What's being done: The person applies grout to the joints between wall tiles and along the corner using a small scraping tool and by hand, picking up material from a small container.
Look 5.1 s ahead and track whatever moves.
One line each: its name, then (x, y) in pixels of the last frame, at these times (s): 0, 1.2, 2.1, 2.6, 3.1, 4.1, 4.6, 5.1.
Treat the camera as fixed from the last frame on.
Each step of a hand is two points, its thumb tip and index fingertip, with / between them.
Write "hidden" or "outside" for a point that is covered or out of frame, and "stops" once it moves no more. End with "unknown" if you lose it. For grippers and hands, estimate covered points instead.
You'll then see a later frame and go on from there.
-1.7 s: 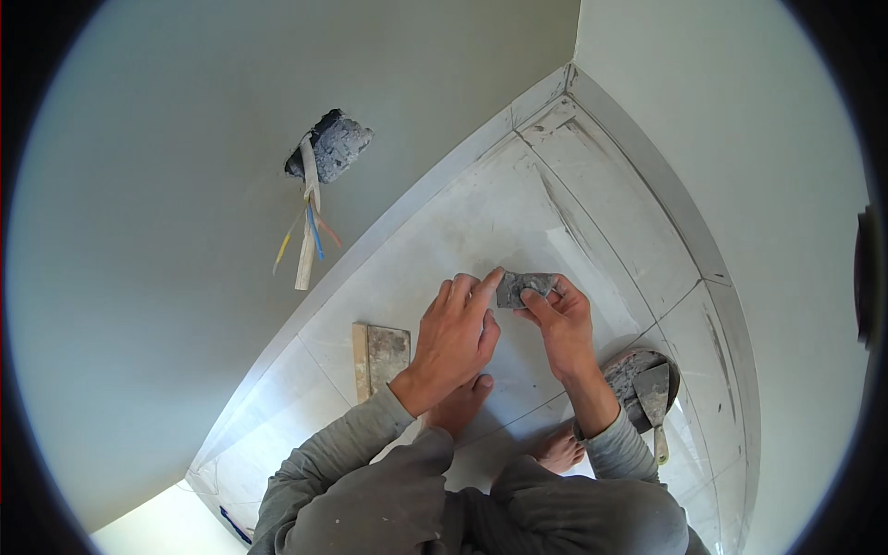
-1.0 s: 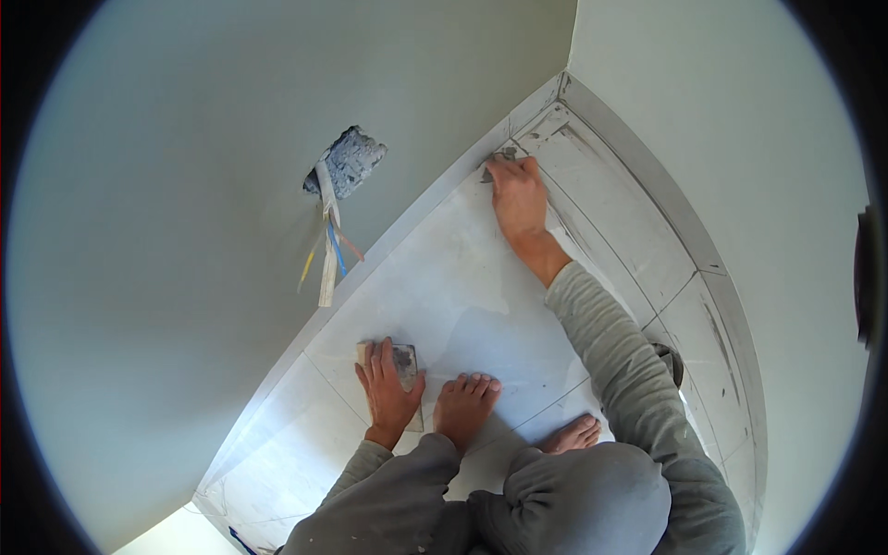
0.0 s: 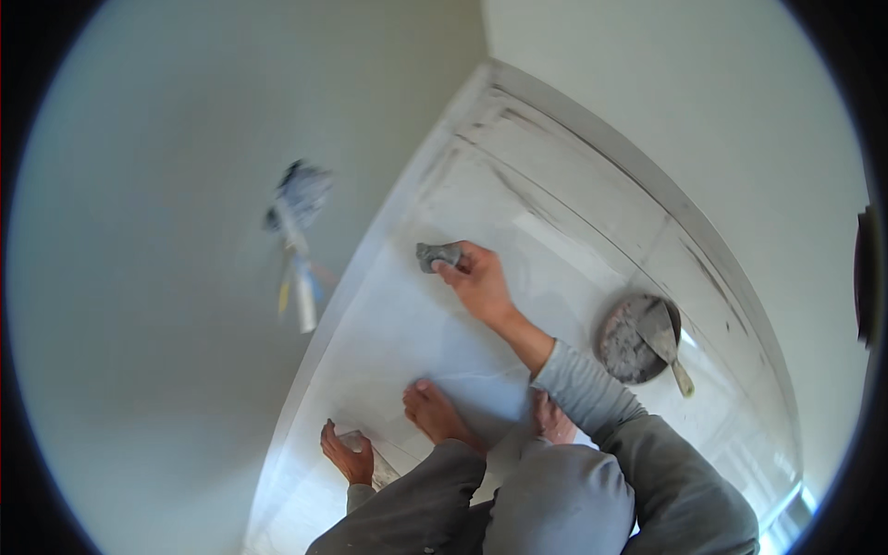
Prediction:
small grey grout scraper pad: (437, 257) (618, 350) (479, 168) (452, 160) (451, 154) (473, 168) (462, 139) (370, 266)
left hand: (360, 435)/(329, 419) (591, 340)/(583, 313) (344, 425)/(333, 412) (341, 440)/(328, 429) (394, 415)/(388, 408) (395, 402)/(389, 404) (399, 409)/(393, 411) (388, 421)/(380, 420)
right hand: (436, 268)/(437, 264) (610, 361)/(618, 350) (472, 177)/(485, 171) (454, 171)/(467, 158) (462, 158)/(468, 142) (466, 178)/(482, 172) (460, 152)/(471, 140) (375, 282)/(382, 267)

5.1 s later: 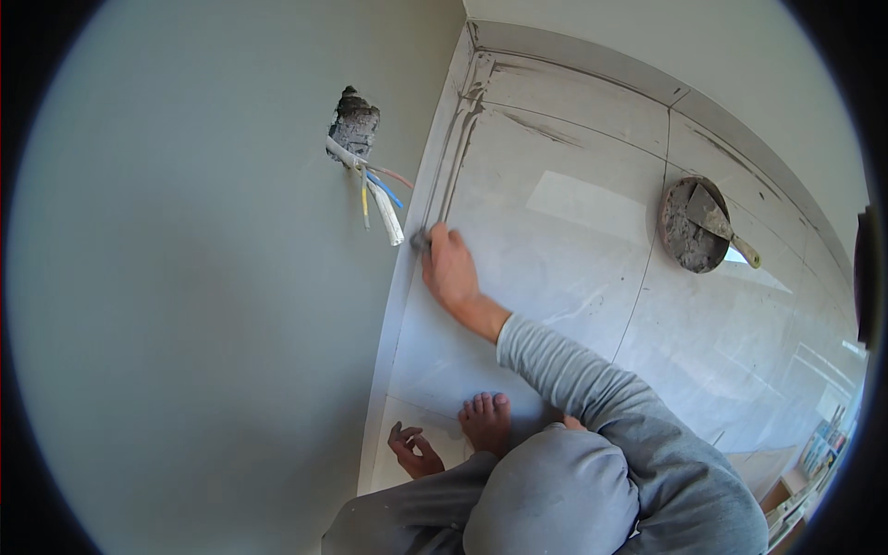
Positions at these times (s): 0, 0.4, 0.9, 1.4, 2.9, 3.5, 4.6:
small grey grout scraper pad: (422, 240) (414, 320) (474, 97) (416, 283) (448, 252) (408, 308) (412, 305)
left hand: (480, 405)/(472, 407) (407, 440)/(394, 430) (415, 445)/(398, 434) (417, 443)/(397, 431) (411, 450)/(393, 438) (410, 452)/(392, 442) (410, 460)/(394, 454)
right hand: (431, 256)/(435, 237) (428, 314)/(428, 299) (484, 105)/(480, 91) (432, 296)/(423, 285) (441, 263)/(450, 253) (419, 316)/(416, 304) (427, 316)/(420, 307)

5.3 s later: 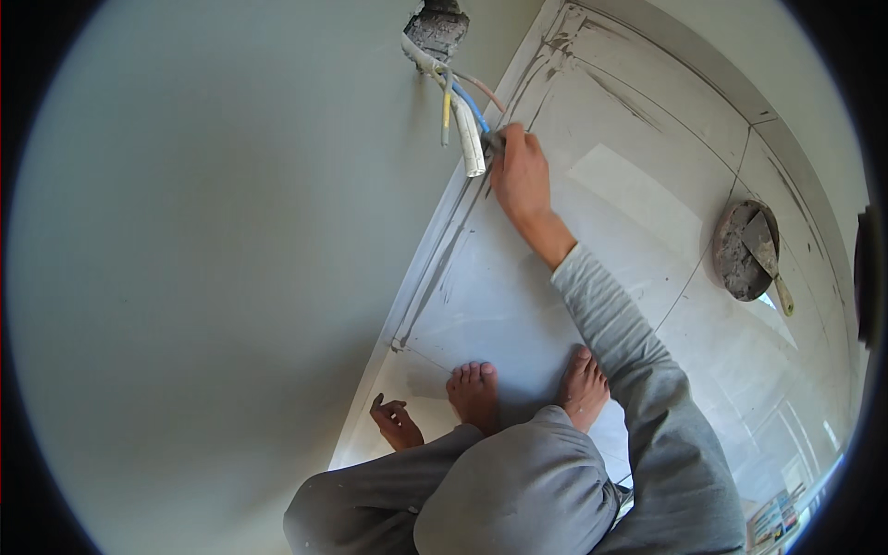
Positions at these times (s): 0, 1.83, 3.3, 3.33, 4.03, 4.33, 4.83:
small grey grout scraper pad: (494, 142) (546, 46) (423, 283) (419, 283) (550, 48) (536, 73) (651, 266)
left hand: (395, 406)/(381, 396) (394, 406)/(381, 396) (394, 392)/(381, 381) (393, 392)/(380, 382) (405, 394)/(390, 381) (403, 395)/(388, 383) (517, 330)/(524, 313)
right hand: (504, 154)/(506, 139) (549, 62)/(560, 45) (434, 289)/(428, 276) (433, 290)/(426, 279) (556, 50)/(561, 38) (537, 84)/(541, 70) (644, 275)/(655, 257)

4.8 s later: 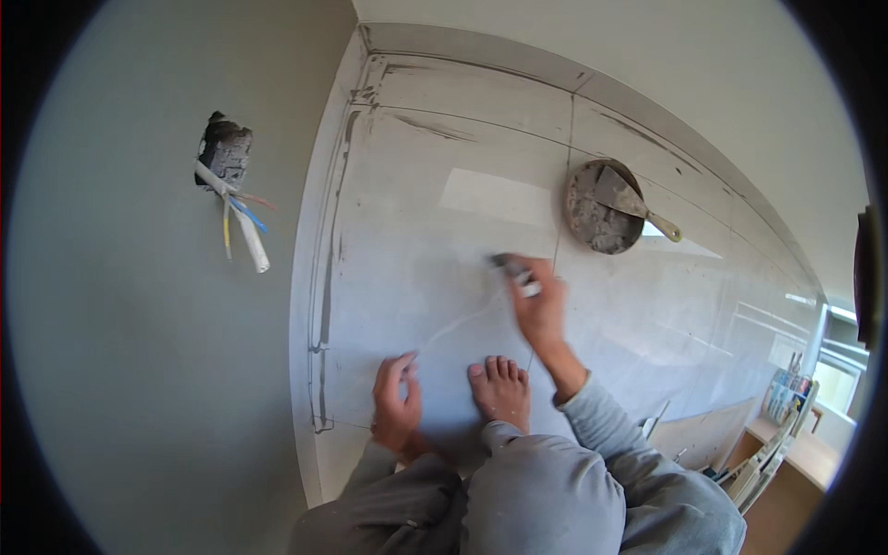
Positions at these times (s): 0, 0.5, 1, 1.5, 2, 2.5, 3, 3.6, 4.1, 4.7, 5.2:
small grey grout scraper pad: (511, 266) (588, 266) (609, 185) (388, 66) (350, 141) (370, 84) (389, 97) (374, 99) (492, 144) (363, 98) (337, 189)
round grout bowl with putty knife: (605, 205) (615, 221) (602, 219) stops
left hand: (410, 370)/(410, 353) (579, 221)/(557, 206) (584, 266)/(580, 231) (540, 314)/(551, 280) (485, 324)/(488, 292) (487, 342)/(488, 311) (484, 334)/(483, 302) (478, 342)/(476, 310) (487, 337)/(486, 306) (473, 338)/(469, 306) (478, 350)/(476, 319)
right hand: (508, 277)/(510, 258) (590, 284)/(589, 259) (611, 194)/(612, 176) (395, 70)/(392, 61) (367, 140)/(359, 129) (380, 83)/(369, 74) (401, 96)/(384, 94) (387, 92)/(372, 92) (505, 150)/(490, 152) (379, 97)/(364, 90) (358, 197)/(342, 187)

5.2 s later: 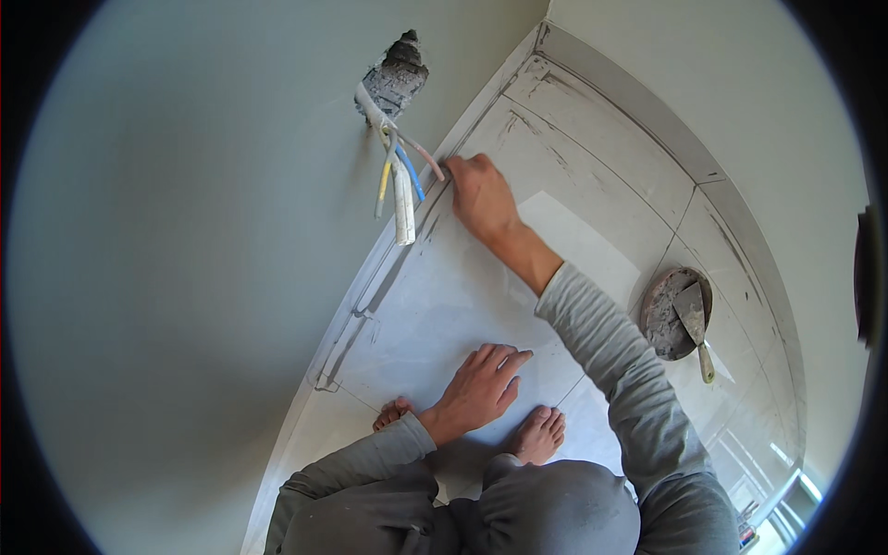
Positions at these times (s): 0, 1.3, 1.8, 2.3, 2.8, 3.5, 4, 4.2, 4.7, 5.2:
small grey grout scraper pad: (447, 169) (577, 264) (635, 350) (631, 386) (637, 376) (608, 381) (586, 295) (527, 193) (400, 289) (353, 402)
round grout bowl with putty knife: (676, 314) (676, 314) (703, 321) (702, 325) (690, 329) (667, 334) (637, 340) stops
left hand: (514, 382)/(525, 353) (495, 412)/(510, 395) (650, 290)/(643, 265) (639, 297)/(634, 269) (625, 310)/(620, 280) (613, 324)/(599, 308) (575, 376)/(560, 346) (477, 393)/(464, 365) (421, 405)/(417, 401) (423, 422)/(416, 411)
right hand: (464, 187)/(452, 170) (577, 271)/(576, 258) (632, 367)/(641, 340) (632, 392)/(630, 385) (636, 383)/(637, 377) (606, 405)/(610, 384) (586, 310)/(586, 300) (528, 199)/(527, 184) (411, 294)/(405, 290) (359, 402)/(346, 391)

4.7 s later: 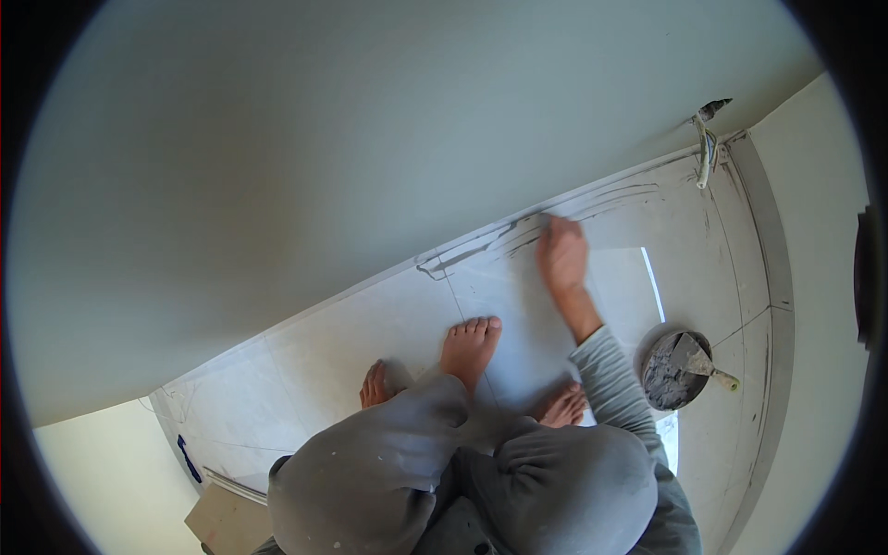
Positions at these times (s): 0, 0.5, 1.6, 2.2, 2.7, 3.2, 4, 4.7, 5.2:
small grey grout scraper pad: (545, 222) (449, 288) (719, 371) (692, 458) (696, 448) (654, 460) (651, 419) (667, 371) (663, 385)
round grout bowl with putty knife: (676, 368) (676, 368) (704, 411) stops
rectangular grout-stained float: hidden hidden hidden hidden hidden hidden hidden (392, 414) (390, 350)
left hand: (489, 329)/(486, 324) (474, 347)/(472, 334) (574, 321)/(600, 311) (683, 333)/(697, 316) (694, 335)/(702, 314) (660, 432)/(682, 417) (589, 346)/(601, 327) (396, 436)/(384, 403) (488, 344)/(480, 323)
right hand: (551, 231)/(548, 225) (455, 290)/(448, 275) (725, 374)/(722, 366) (692, 464)/(695, 457) (697, 452)/(699, 443) (653, 466)/(655, 461) (652, 427)/(649, 416) (666, 381)/(664, 380) (662, 394)/(663, 394)

